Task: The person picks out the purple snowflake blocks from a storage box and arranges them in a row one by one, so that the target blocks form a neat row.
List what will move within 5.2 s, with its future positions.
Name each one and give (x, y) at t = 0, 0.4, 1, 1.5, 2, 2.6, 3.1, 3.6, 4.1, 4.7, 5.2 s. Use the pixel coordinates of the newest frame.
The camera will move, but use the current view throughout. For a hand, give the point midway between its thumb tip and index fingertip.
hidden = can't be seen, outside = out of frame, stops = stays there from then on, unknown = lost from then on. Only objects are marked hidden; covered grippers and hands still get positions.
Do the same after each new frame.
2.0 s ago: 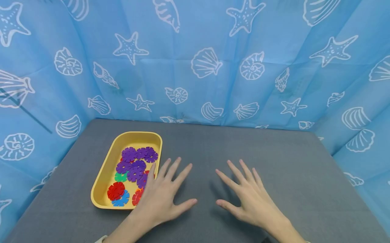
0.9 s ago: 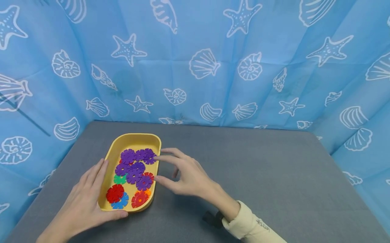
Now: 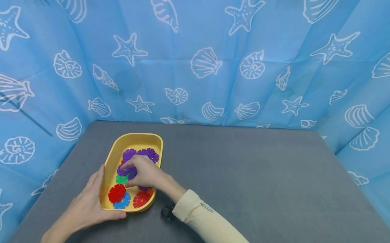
purple snowflake block: (133, 175) (133, 176) (131, 177) (129, 178) (130, 174) (162, 160) (180, 163) (179, 171) stops
right hand: (125, 178) (132, 179) (132, 180) (127, 181) (127, 176) (159, 161) (176, 164) (176, 172) (175, 174) (170, 168) (145, 164)

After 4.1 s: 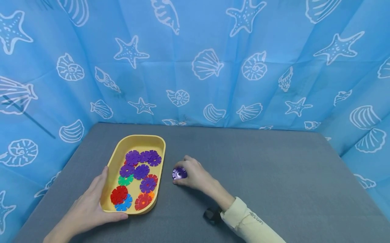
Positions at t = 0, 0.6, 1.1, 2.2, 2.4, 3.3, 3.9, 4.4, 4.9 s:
purple snowflake block: (147, 186) (147, 186) (147, 186) (147, 186) (147, 186) (138, 187) (133, 187) stops
right hand: (177, 176) (172, 170) (147, 166) (132, 188) (130, 189) (125, 192) (132, 188) (132, 192) (132, 191)

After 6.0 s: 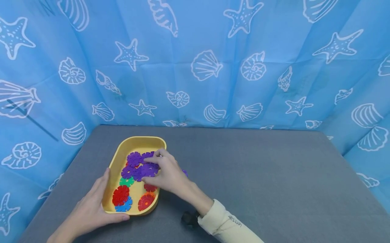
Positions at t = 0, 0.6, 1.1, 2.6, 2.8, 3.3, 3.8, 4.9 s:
purple snowflake block: (149, 171) (180, 170) (197, 173) stops
purple snowflake block: (139, 174) (139, 174) (139, 174) (139, 174) (139, 174) (139, 174) hidden (132, 179)
right hand: (146, 170) (176, 171) (194, 173) (192, 174) (186, 168) (143, 164) (128, 173) (134, 181)

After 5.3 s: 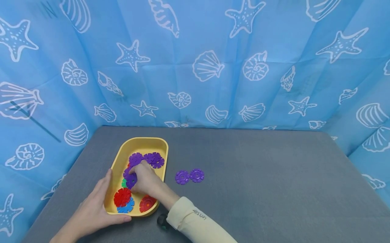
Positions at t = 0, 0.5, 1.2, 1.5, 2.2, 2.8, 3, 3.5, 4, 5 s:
purple snowflake block: (132, 180) (131, 180) (130, 177) (141, 176) (172, 179) (206, 175) (213, 175) (216, 176) (213, 176) (212, 177)
right hand: (133, 183) (131, 184) (129, 178) (139, 177) (170, 179) (205, 176) (212, 176) (216, 177) (212, 178) (143, 173)

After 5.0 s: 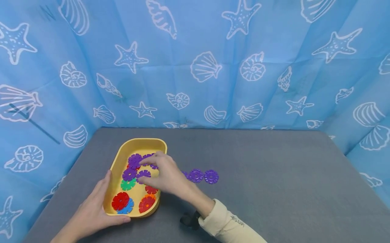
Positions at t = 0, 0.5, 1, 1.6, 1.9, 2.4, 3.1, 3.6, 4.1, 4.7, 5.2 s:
purple snowflake block: (143, 176) hidden hidden hidden (135, 179) (133, 184) (133, 186) (133, 185) (133, 184) (131, 182) (128, 177)
right hand: (142, 173) (123, 183) (132, 185) (137, 183) (136, 183) (133, 186) (131, 191) (131, 189) (132, 189) (131, 186) (125, 179)

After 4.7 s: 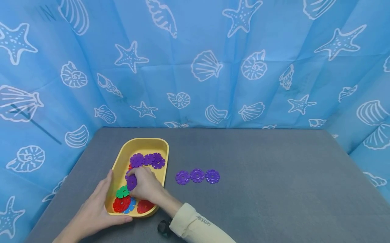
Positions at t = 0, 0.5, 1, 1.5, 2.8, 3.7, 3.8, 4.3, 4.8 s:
purple snowflake block: (132, 182) (129, 177) (150, 175) (187, 170) (228, 176) stops
right hand: (132, 186) (126, 179) (147, 177) (183, 171) (227, 177) (224, 173) (223, 171) (200, 164) (154, 166)

